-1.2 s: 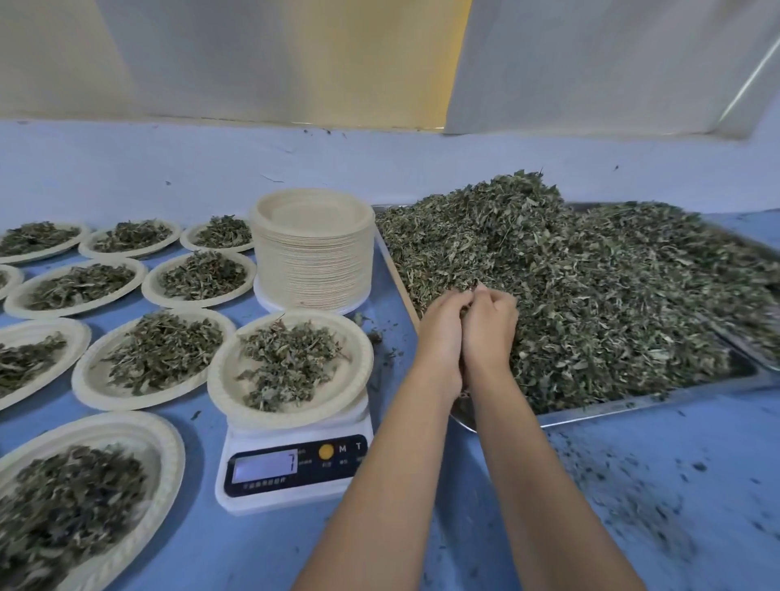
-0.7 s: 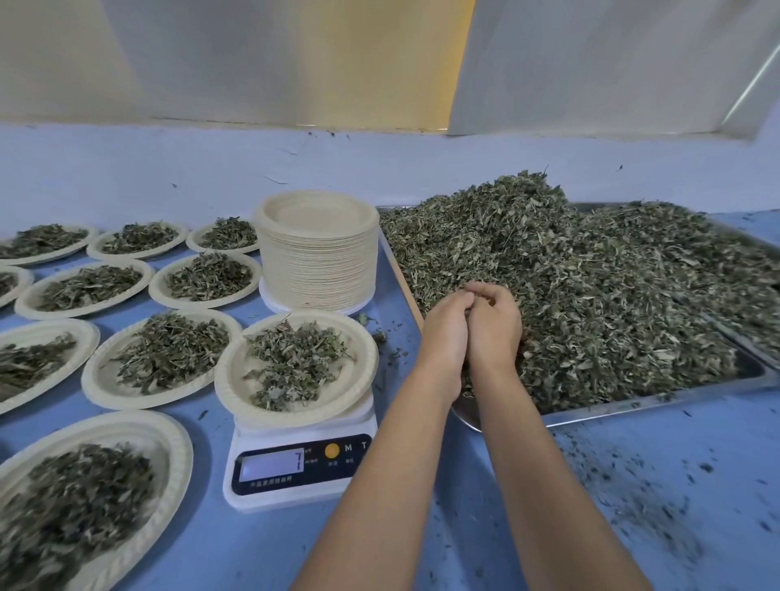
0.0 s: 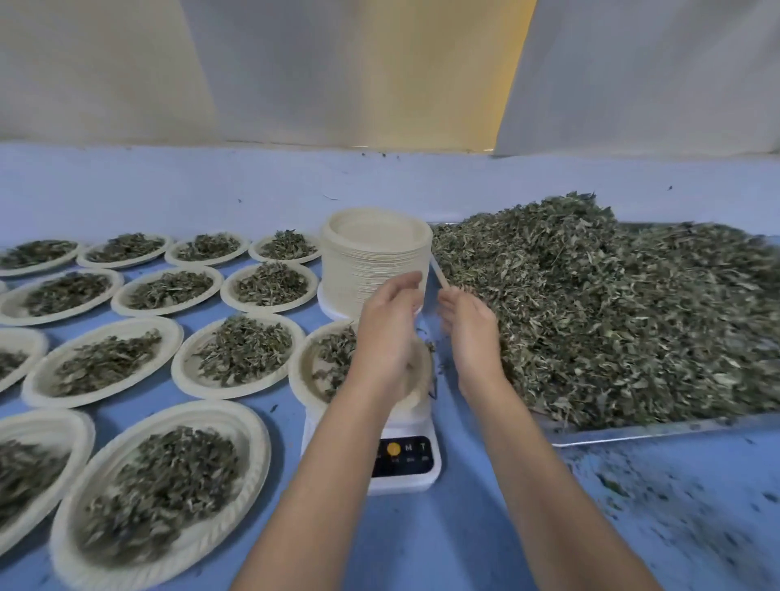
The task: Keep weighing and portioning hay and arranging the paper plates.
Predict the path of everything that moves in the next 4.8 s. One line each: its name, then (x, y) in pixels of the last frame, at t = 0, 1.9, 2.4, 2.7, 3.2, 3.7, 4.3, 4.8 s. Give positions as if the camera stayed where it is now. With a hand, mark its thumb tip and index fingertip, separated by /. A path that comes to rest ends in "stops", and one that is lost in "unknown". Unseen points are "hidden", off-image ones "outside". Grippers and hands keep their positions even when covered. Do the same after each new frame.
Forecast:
paper plate with hay portion: (360, 369) outside outside outside outside outside hidden hidden
left hand: (415, 294)/(428, 271) outside unknown
right hand: (450, 292)/(434, 292) outside/(13, 315) outside outside (15, 296)/(13, 296) (190, 263)/(179, 266) (353, 241)/(357, 245) (361, 239)/(359, 244)

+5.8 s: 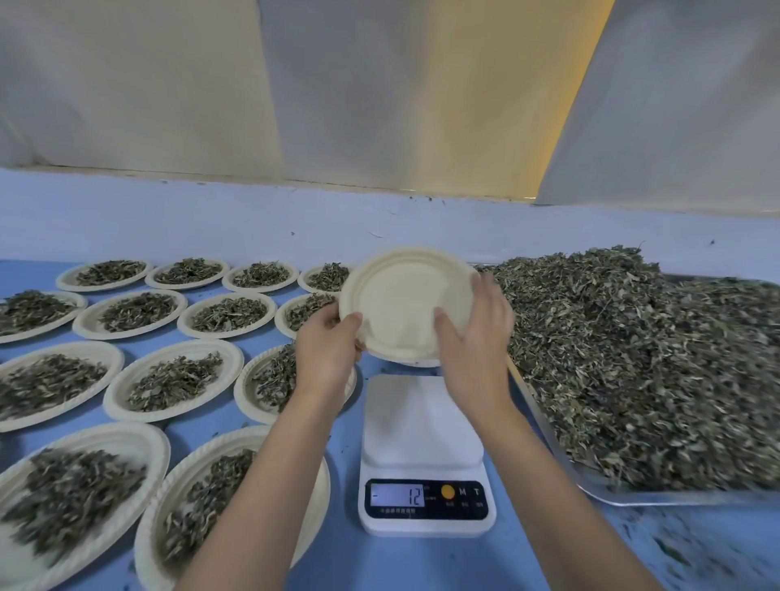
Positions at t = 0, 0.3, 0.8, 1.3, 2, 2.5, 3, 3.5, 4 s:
beige paper plate: (409, 306) (413, 362) (414, 407) (418, 414) stops
handful of dried hay: hidden hidden hidden hidden hidden (546, 366) (433, 349) (415, 384) (417, 392)
left hand: (354, 313)/(358, 306) (337, 330)/(355, 349) (325, 370)/(344, 393) (318, 373)/(333, 399) (486, 361)/(477, 392) (445, 349)/(468, 376) (356, 325)/(387, 328) (361, 329)/(390, 331) (362, 327)/(391, 331)
right hand: (438, 309)/(463, 273) (486, 341)/(483, 378) (492, 369)/(495, 421) (493, 372)/(494, 411) (537, 398)/(530, 372) (549, 368)/(537, 363) (415, 353)/(416, 341) (422, 364)/(401, 336) (433, 346)/(418, 329)

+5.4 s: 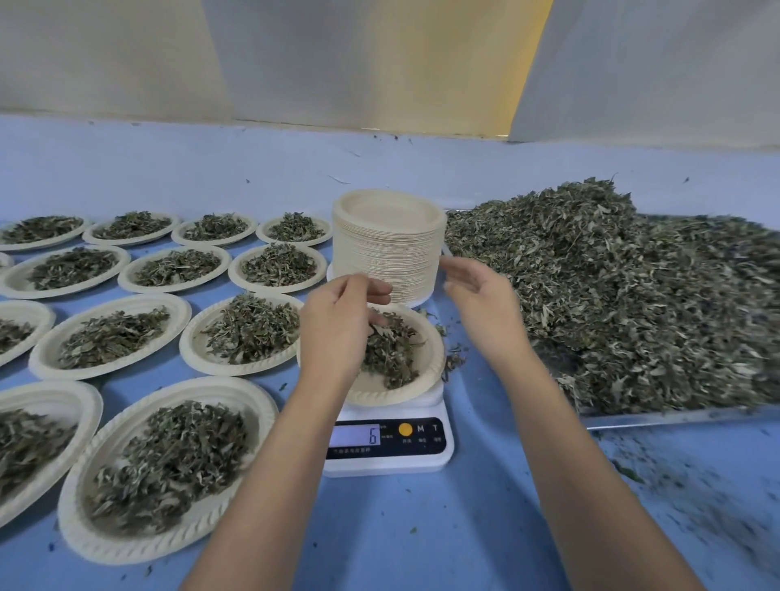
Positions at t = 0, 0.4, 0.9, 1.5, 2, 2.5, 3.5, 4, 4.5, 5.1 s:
small clump of dried hay: hidden hidden (498, 312) (497, 253) (374, 306) (380, 307) (393, 269) (380, 284) (369, 293) (372, 280)
left hand: (360, 275)/(391, 289) (376, 282)/(408, 292) (374, 281)/(404, 292) (338, 279)/(371, 281) (284, 276)/(318, 269) (289, 279)/(323, 271) (300, 280)/(334, 275) (303, 280)/(339, 277) (301, 281)/(337, 277) (310, 279)/(335, 270)
right hand: (449, 285)/(438, 254) (505, 318)/(509, 297) (495, 323)/(491, 299) (489, 244)/(476, 231) (373, 292)/(354, 285) (367, 319)/(357, 285) (393, 285)/(387, 242) (380, 286)/(372, 260) (378, 289)/(371, 274) (380, 273)/(382, 260)

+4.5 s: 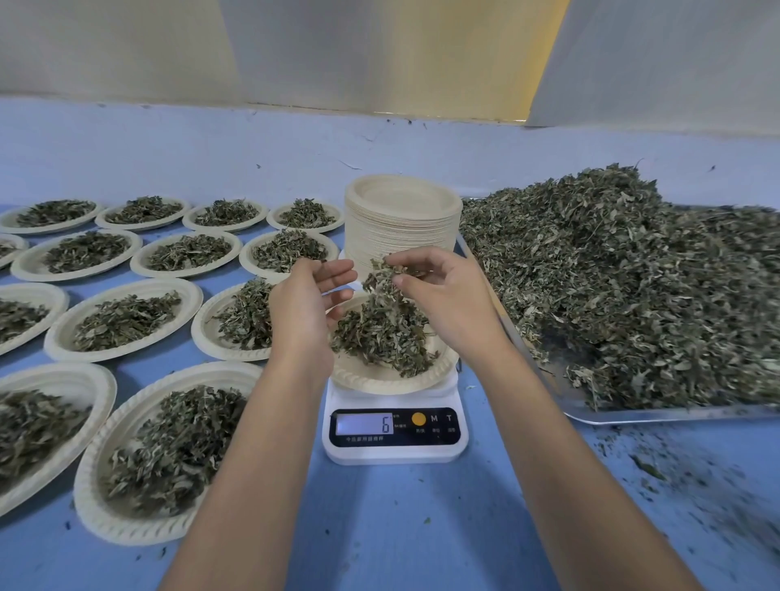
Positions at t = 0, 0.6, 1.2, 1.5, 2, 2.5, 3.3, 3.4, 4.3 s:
beige paper plate: (390, 341) (390, 341) (390, 341) (390, 341) (390, 341) (390, 341) (390, 341) (390, 341) (344, 328)
handful of dried hay: (384, 335) (384, 335) (384, 335) (384, 335) (384, 335) (384, 335) (384, 335) (384, 335) (344, 324)
small clump of dried hay: (384, 279) (387, 266) (379, 266) (383, 267) (452, 260) hidden hidden hidden hidden
left hand: (314, 266)/(351, 263) (323, 264)/(349, 255) (346, 243)/(363, 235) (376, 247)/(383, 241) (443, 246)/(453, 232) (556, 315)/(577, 326) (504, 286)/(531, 268) (462, 266)/(480, 241) (282, 328)/(263, 291)
right hand: (393, 276)/(386, 260) (395, 259)/(398, 246) (390, 261)/(392, 250) (392, 262)/(394, 251) (456, 257)/(452, 246) (559, 312)/(540, 311) (522, 282)/(506, 262) (494, 284)/(478, 269) (414, 300)/(418, 322)

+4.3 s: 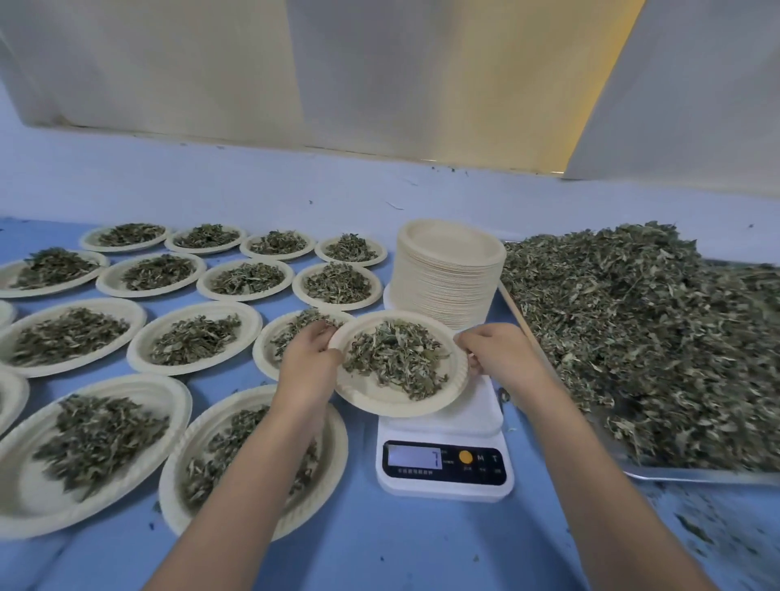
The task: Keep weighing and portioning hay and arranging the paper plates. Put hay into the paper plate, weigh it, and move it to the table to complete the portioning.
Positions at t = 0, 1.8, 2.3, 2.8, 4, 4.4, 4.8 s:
beige paper plate: (397, 363) hidden outside outside hidden hidden hidden
beige paper plate: (451, 244) (451, 244) (451, 244) (451, 244) (451, 235) (410, 246) (434, 321)
handful of dried hay: (396, 358) hidden outside hidden hidden hidden hidden
left hand: (337, 358)/(320, 321) outside outside (247, 227)/(266, 211) (394, 287)/(412, 275) (361, 253)/(369, 264) (376, 307)/(373, 293)

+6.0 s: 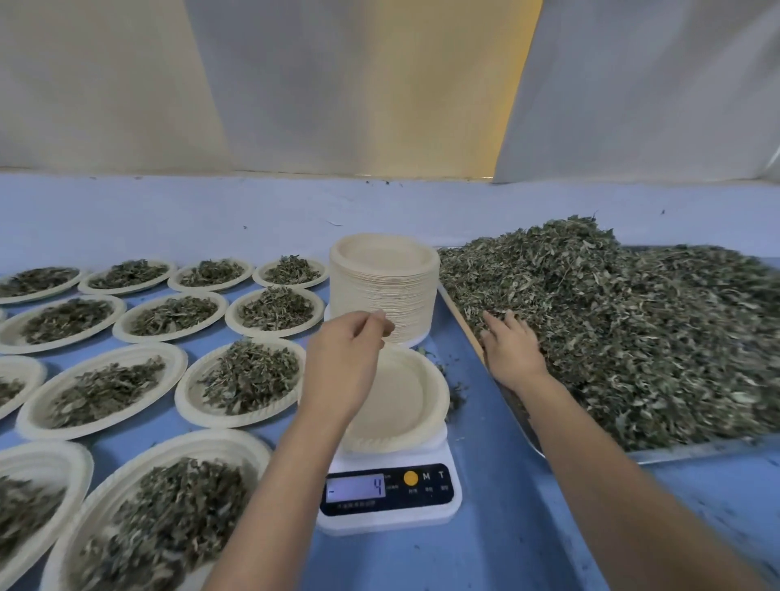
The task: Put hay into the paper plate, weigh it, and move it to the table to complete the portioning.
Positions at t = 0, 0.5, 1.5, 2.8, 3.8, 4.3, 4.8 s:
handful of dried hay: hidden (503, 330) (427, 307) (380, 390) stops
left hand: (377, 309)/(401, 323) (405, 305)/(430, 320) (351, 285)/(378, 302) (324, 276)/(353, 291) (343, 287)/(370, 305) (363, 294)/(392, 312) (389, 305)/(413, 324)
right hand: (483, 329)/(484, 309) (484, 335)/(485, 326) (439, 248)/(428, 262) (379, 301)/(355, 302) (399, 317)/(376, 303) (481, 312)/(461, 294) (474, 344)/(468, 320)

